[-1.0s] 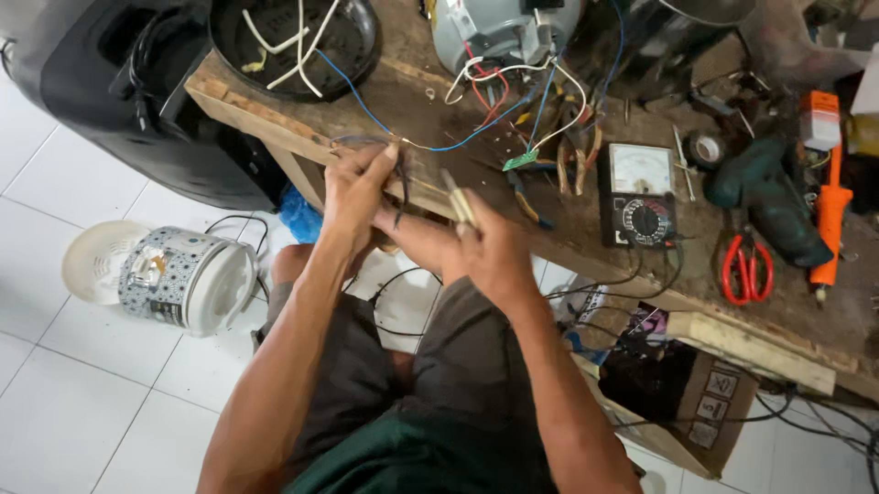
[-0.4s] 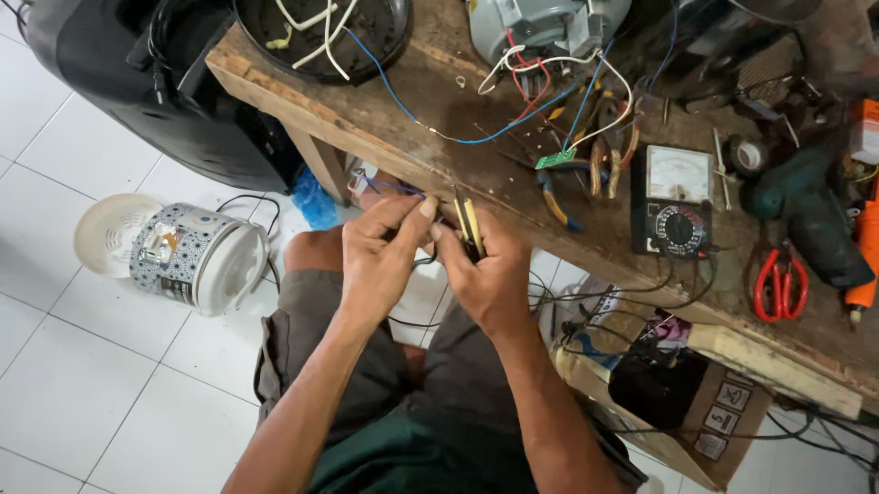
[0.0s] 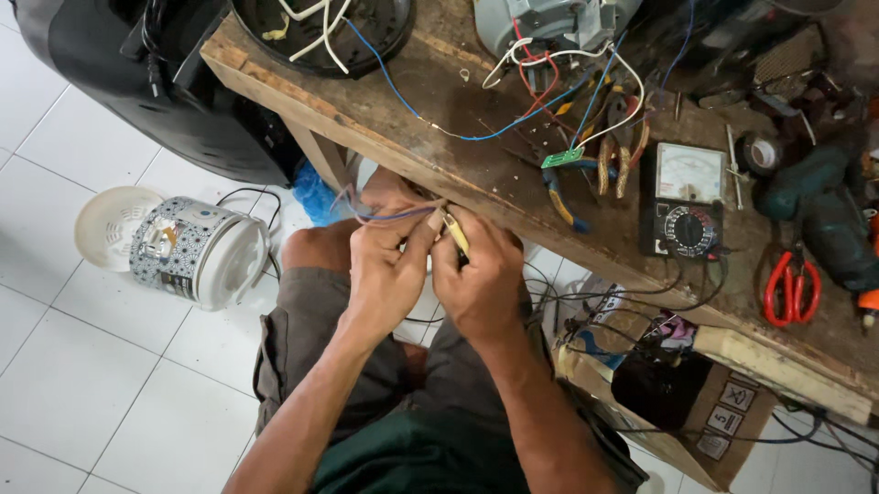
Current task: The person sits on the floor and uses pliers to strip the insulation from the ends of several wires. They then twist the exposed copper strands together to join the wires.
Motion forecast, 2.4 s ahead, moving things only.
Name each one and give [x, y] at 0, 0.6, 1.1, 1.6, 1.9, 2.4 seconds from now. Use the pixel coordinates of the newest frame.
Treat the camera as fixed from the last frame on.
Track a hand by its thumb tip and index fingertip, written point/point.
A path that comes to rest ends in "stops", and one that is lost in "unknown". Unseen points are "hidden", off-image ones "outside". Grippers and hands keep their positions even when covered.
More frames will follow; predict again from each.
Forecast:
yellow utility knife: [456, 233] [475, 233] [460, 233] [470, 223] [502, 232] [484, 223]
left hand: [438, 208]/[453, 224] [430, 208]/[445, 222] [436, 212]/[441, 222] [429, 212]/[443, 199] [425, 218]/[434, 196] [417, 219]/[441, 207]
right hand: [453, 226]/[447, 209] [456, 217]/[445, 204] [444, 220]/[449, 210] [447, 213]/[443, 205] [468, 216]/[472, 183] [432, 214]/[424, 252]

